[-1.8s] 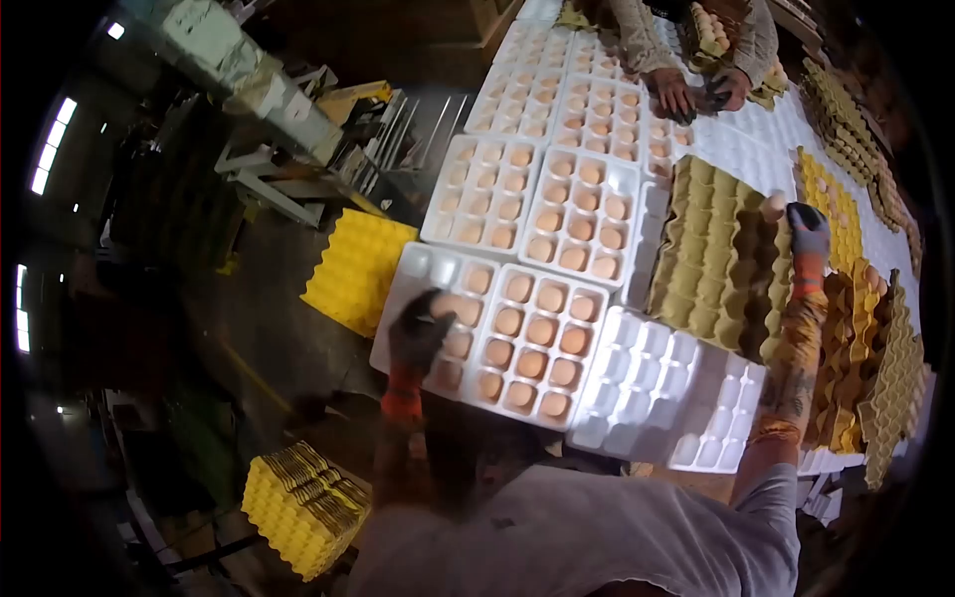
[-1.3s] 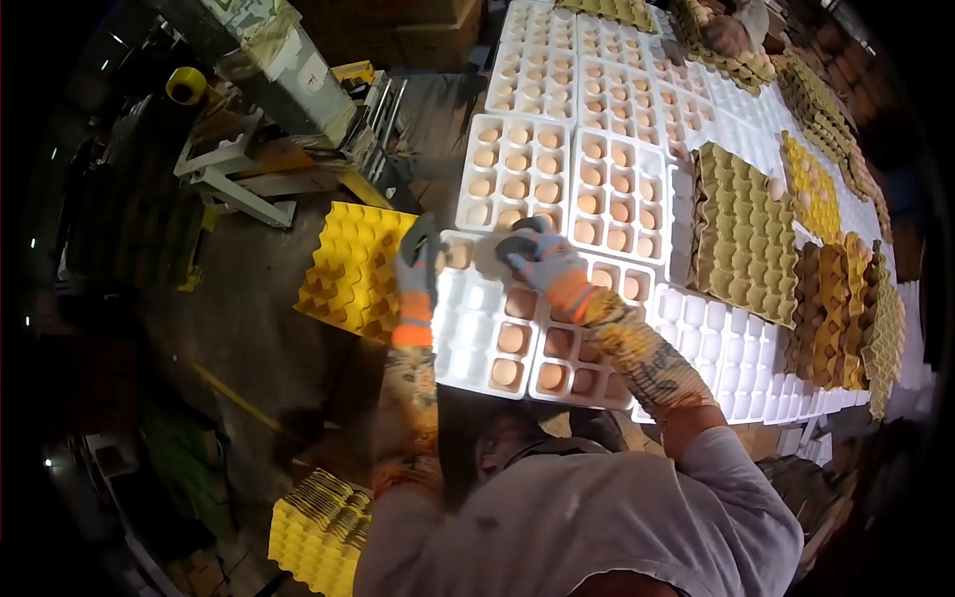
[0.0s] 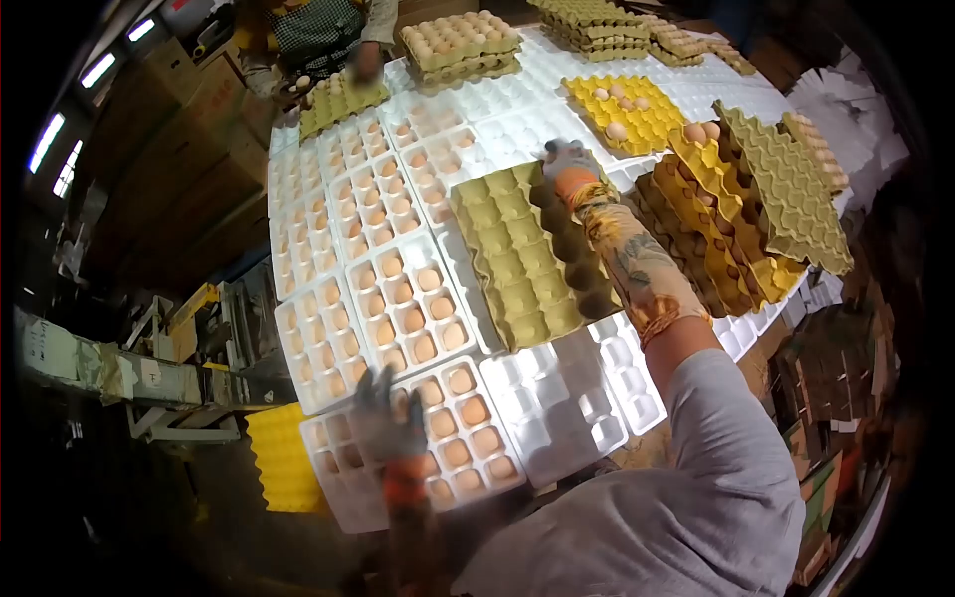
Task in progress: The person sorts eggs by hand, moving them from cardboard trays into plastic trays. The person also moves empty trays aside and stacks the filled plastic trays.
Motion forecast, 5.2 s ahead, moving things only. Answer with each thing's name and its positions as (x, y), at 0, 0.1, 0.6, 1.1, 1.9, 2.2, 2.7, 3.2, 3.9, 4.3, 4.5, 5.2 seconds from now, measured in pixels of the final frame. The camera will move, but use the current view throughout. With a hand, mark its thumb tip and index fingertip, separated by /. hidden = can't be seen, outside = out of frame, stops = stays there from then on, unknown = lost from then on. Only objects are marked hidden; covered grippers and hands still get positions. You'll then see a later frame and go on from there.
green cardboard egg tray: (534, 254) (534, 254) (534, 254) (534, 254) (534, 254) (534, 254) (534, 254) (381, 287) (343, 324) hidden hidden hidden
green cardboard egg tray: (785, 185) (785, 185) (785, 185) (785, 185) (760, 158) (556, 141) (549, 227) (377, 256) (331, 314) stops
brown egg: (551, 152) (561, 149) (475, 451) hidden hidden hidden hidden hidden hidden hidden hidden hidden
brown egg: hidden hidden hidden hidden hidden hidden hidden hidden (496, 308) (471, 323) hidden hidden
handful of brown eggs: hidden hidden hidden hidden hidden hidden hidden hidden (557, 291) (537, 267) (575, 240) (574, 251)
left hand: (412, 396)/(386, 373) (462, 356)/(442, 326) (485, 462)/(460, 429) (372, 488)/(360, 472) (729, 242)/(706, 209) (607, 296)/(582, 280) (535, 314)/(488, 301) (347, 379)/(316, 372) (519, 343)/(512, 298) (495, 309)/(476, 290) (543, 324)/(534, 290) (492, 292)/(479, 273)
right hand: (545, 158)/(555, 147) (557, 156)/(563, 141) (474, 452)/(468, 436) (605, 481)/(596, 448) (859, 211)/(855, 187) (685, 226)/(697, 172) (625, 236)/(636, 201) (480, 269)/(486, 232) (577, 299)/(568, 276) (555, 286)/(546, 265) (591, 253)/(571, 223) (584, 271)/(576, 248)

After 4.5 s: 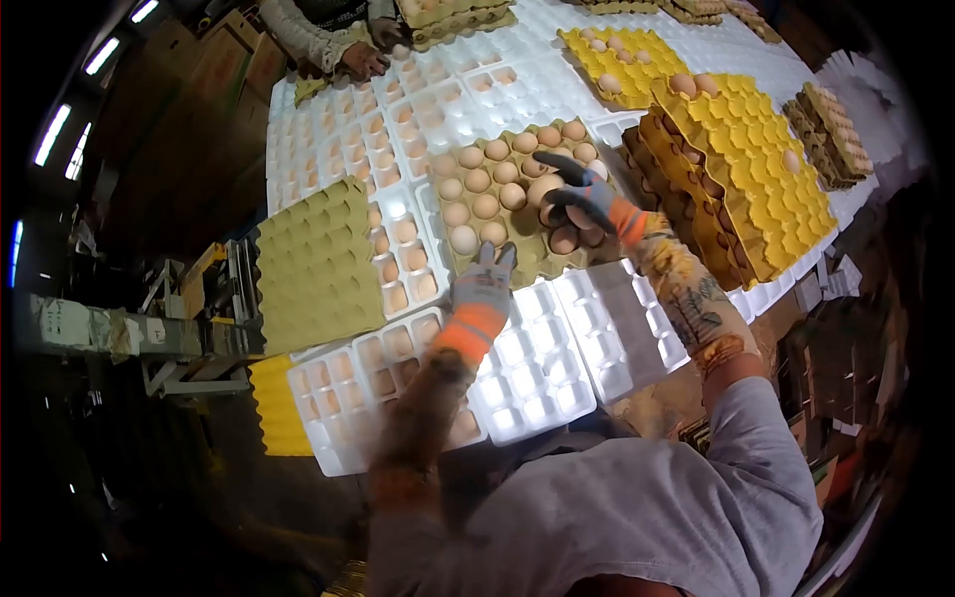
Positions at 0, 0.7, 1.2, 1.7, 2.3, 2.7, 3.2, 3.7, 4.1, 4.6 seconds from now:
pale egg: (464, 239) (462, 238) (340, 466) hidden hidden hidden hidden hidden hidden hidden
handful of brown eggs: (549, 194) (547, 205) (469, 410) (476, 426) (481, 368) (484, 333) stops
handful of brown eggs: hidden hidden hidden hidden hidden hidden (567, 231) (555, 212) (583, 187) (594, 223)
handful of brown eggs: hidden hidden hidden hidden hidden hidden (472, 212) (455, 210) (488, 203) (511, 193)
left hand: (509, 280)/(500, 244) (458, 246)/(446, 226) (355, 461)/(328, 459) (300, 437)/(284, 425) (324, 431)/(302, 420) (523, 449)/(509, 400) (528, 434)/(508, 396) (450, 223)/(431, 194) (485, 199)/(473, 184) (513, 208)/(507, 173)
right hand: (553, 208)/(533, 176) (543, 226)/(538, 203) (459, 445)/(446, 415) (454, 465)/(447, 436) (480, 364)/(477, 334) (523, 297)/(517, 273) (580, 256)/(572, 228) (572, 217)/(568, 207) (579, 195)/(561, 165) (597, 241)/(604, 207)

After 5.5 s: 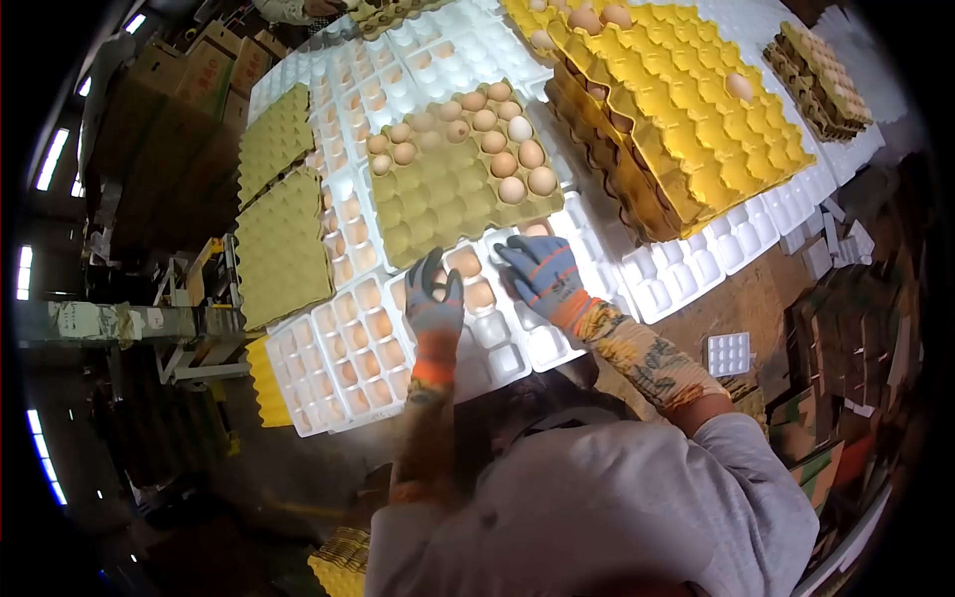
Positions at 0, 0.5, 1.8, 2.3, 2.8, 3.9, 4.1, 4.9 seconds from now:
handful of brown eggs: (540, 181) (545, 174) (535, 155) (488, 119) (607, 246) hidden hidden hidden
handful of brown eggs: hidden hidden (425, 139) (446, 108) (463, 138) (455, 259) hidden hidden
handful of brown eggs: hidden hidden hidden hidden hidden (379, 163) (379, 163) (350, 159)
left hand: (461, 276)/(447, 250) (537, 295)/(540, 275) (422, 131)/(417, 125) (440, 117)/(441, 92) (475, 158)/(466, 133) (469, 255)/(446, 224) (389, 188)/(368, 156) (354, 169)/(349, 153)
right hand: (517, 274)/(505, 243) (542, 187)/(546, 159) (523, 156)/(514, 128) (493, 142)/(503, 118) (595, 270)/(601, 235) (464, 160)/(460, 137) (449, 132)/(450, 120) (420, 128)/(410, 108)

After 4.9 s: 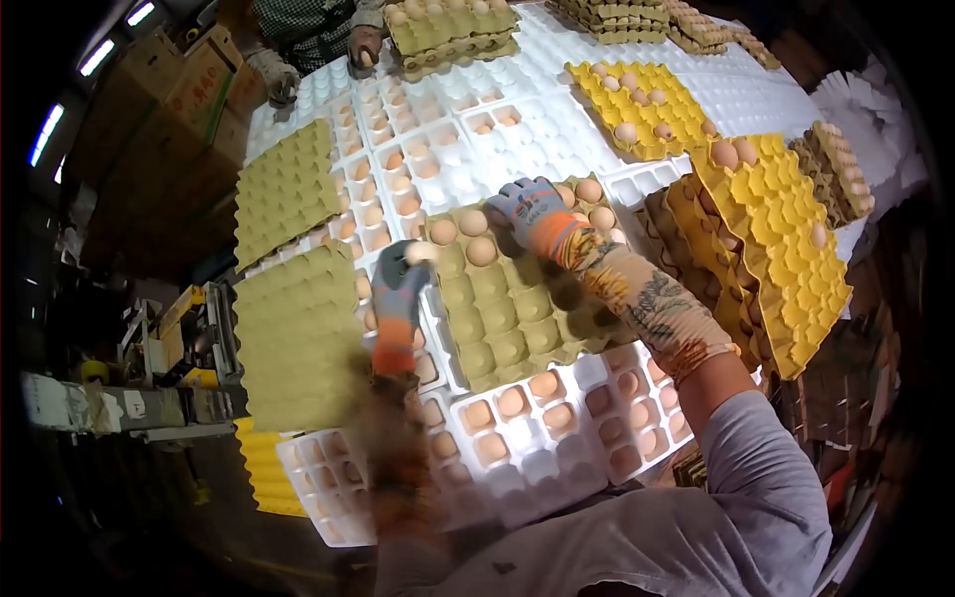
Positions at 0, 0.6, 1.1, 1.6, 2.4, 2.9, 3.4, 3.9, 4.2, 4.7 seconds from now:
handful of brown eggs: (421, 254) (458, 244) (439, 230) (453, 465) hidden hidden hidden hidden hidden hidden
handful of brown eggs: hidden hidden (572, 201) (568, 343) (554, 491) hidden hidden hidden hidden hidden
white egg and brown egg: hidden hidden hidden hidden (654, 317) (629, 257) (631, 250) (682, 246) (594, 189) (513, 157)
handful of brown eggs: hidden hidden hidden (577, 197) (577, 197) (577, 197) (569, 195) (592, 193) (503, 194) (436, 151)
left hand: (426, 268)/(417, 244) (454, 253)/(446, 235) (442, 247)/(433, 210) (466, 473)/(450, 435) (538, 507)/(519, 489) (567, 425)/(541, 397) (572, 207)/(568, 174) (619, 228)/(602, 213) (515, 200)/(493, 182) (446, 138)/(434, 125)
right hand: (505, 224)/(494, 194) (474, 230)/(464, 214) (595, 217)/(586, 198) (580, 355)/(571, 314) (577, 497)/(562, 486) (610, 282)/(628, 257) (637, 261)/(626, 240) (669, 228)/(654, 195) (598, 190)/(595, 176) (522, 168)/(521, 150)

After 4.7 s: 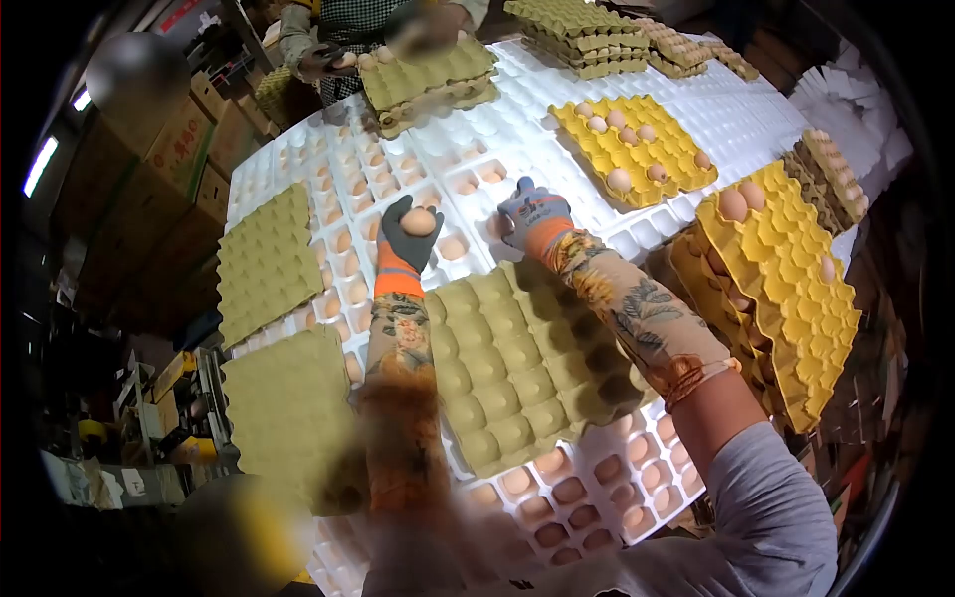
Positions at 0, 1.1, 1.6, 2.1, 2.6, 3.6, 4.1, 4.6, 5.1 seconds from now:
green cardboard egg tray: (530, 358) (518, 336) (273, 437) (287, 436) (350, 429) stops
yellow plastic egg tray: (783, 284) (783, 284) (783, 284) (783, 284) (783, 284) (783, 284) (783, 284) (783, 284) (710, 259)
pair of brown eggs: (742, 200) (742, 200) (742, 200) (742, 200) (743, 199) (727, 425) (524, 589) hidden hidden
brown egg: (827, 267) (827, 267) (827, 267) (827, 267) (814, 246) (843, 369) (536, 433) hidden hidden
left hand: (428, 206)/(414, 191) (437, 439)/(414, 421) (291, 505)/(284, 489) (319, 489)/(295, 493) (734, 237)/(715, 168) (737, 432)/(718, 402) (534, 574)/(522, 565) (507, 430)/(474, 410) (453, 487)/(462, 427)
right hand: (511, 235)/(509, 213) (599, 319)/(623, 268) (409, 489)/(387, 448) (765, 530)/(769, 502) (819, 277)/(813, 247) (858, 338)/(843, 323) (525, 459)/(523, 438) (776, 435)/(822, 372) (777, 479)/(799, 476)

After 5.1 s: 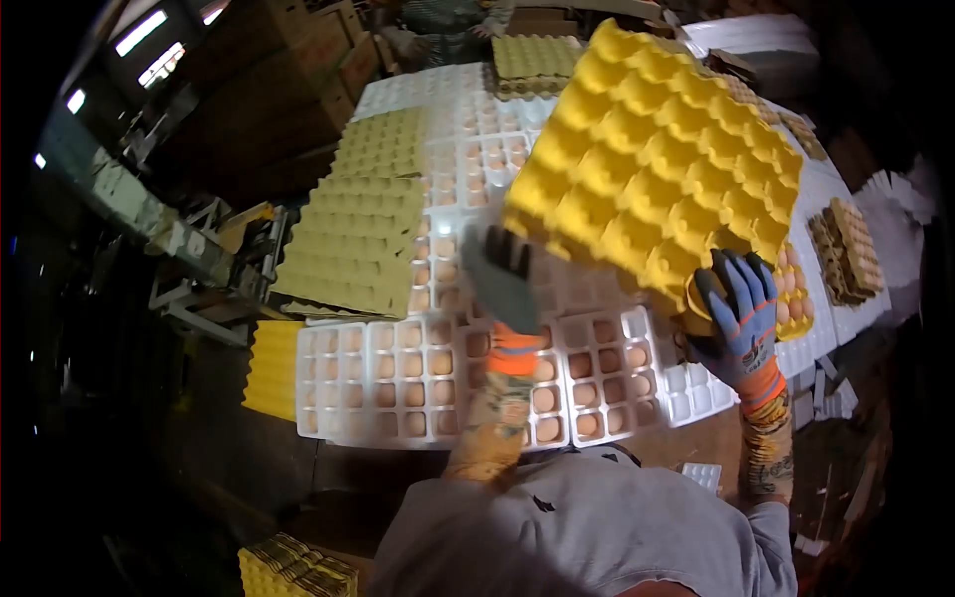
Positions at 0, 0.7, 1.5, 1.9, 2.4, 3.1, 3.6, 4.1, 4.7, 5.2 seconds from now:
yellow plastic egg tray: (657, 167) (347, 222) (348, 227) stops
handful of brown eggs: hidden hidden (746, 325) (747, 330) (709, 298) (707, 256) (604, 255) (477, 285) hidden hidden
handful of brown eggs: hidden hidden hidden (768, 322) (768, 290) (755, 295) (685, 347) (546, 285) hidden hidden
left hand: (477, 257)/(496, 232) (324, 271)/(322, 277) (360, 264)/(316, 276) (733, 361)/(749, 313) (705, 288)/(701, 279) (714, 275)/(707, 240) (617, 261)/(594, 248) (496, 279)/(481, 259) (517, 250)/(513, 227) (704, 257)/(712, 222)
right hand: (700, 327)/(699, 274) (577, 340)/(572, 293) (752, 366)/(769, 338) (769, 337)/(768, 311) (765, 306)/(763, 292) (757, 333)/(756, 310) (672, 373)/(683, 328) (546, 291)/(541, 267) (588, 267)/(589, 238) (754, 305)/(752, 280)

